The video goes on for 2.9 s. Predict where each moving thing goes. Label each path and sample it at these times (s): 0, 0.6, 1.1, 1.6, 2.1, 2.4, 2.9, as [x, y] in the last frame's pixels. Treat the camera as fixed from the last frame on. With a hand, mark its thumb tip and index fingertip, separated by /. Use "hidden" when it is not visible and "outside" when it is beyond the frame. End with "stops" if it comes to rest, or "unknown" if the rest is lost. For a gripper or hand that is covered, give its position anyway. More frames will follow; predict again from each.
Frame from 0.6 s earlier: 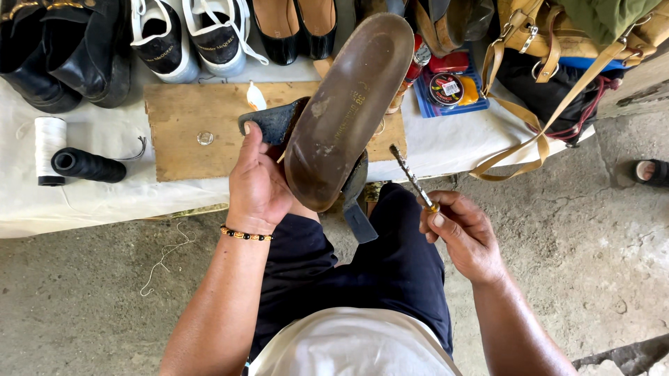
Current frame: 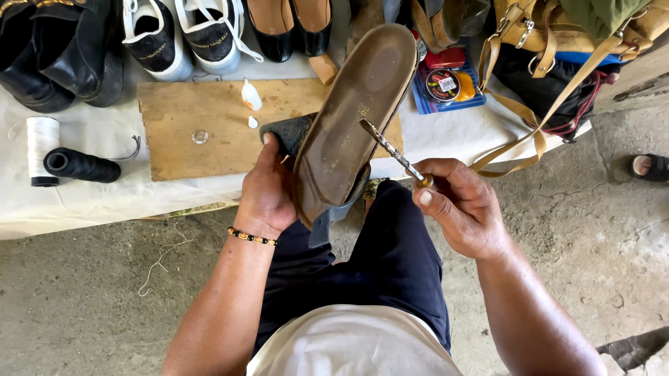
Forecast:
brown sandal with dark straps: [351, 123] [354, 151] [339, 169] [331, 224] [324, 211] [329, 187] [339, 165]
metal awl with wooden handle: [402, 160] [441, 185] [386, 180] [330, 194] [355, 170] [370, 157] [367, 169]
left hand: [267, 128]/[286, 148] [276, 123]/[292, 141] [278, 124]/[288, 130] [316, 202]/[317, 187] [296, 210]/[294, 175] [301, 174]/[309, 136] [302, 133]/[304, 144]
right hand: [422, 195]/[417, 180] [440, 198]/[431, 173] [386, 177]/[389, 171] [325, 210]/[330, 208] [356, 191]/[357, 186] [373, 183]/[376, 176] [358, 200]/[378, 172]

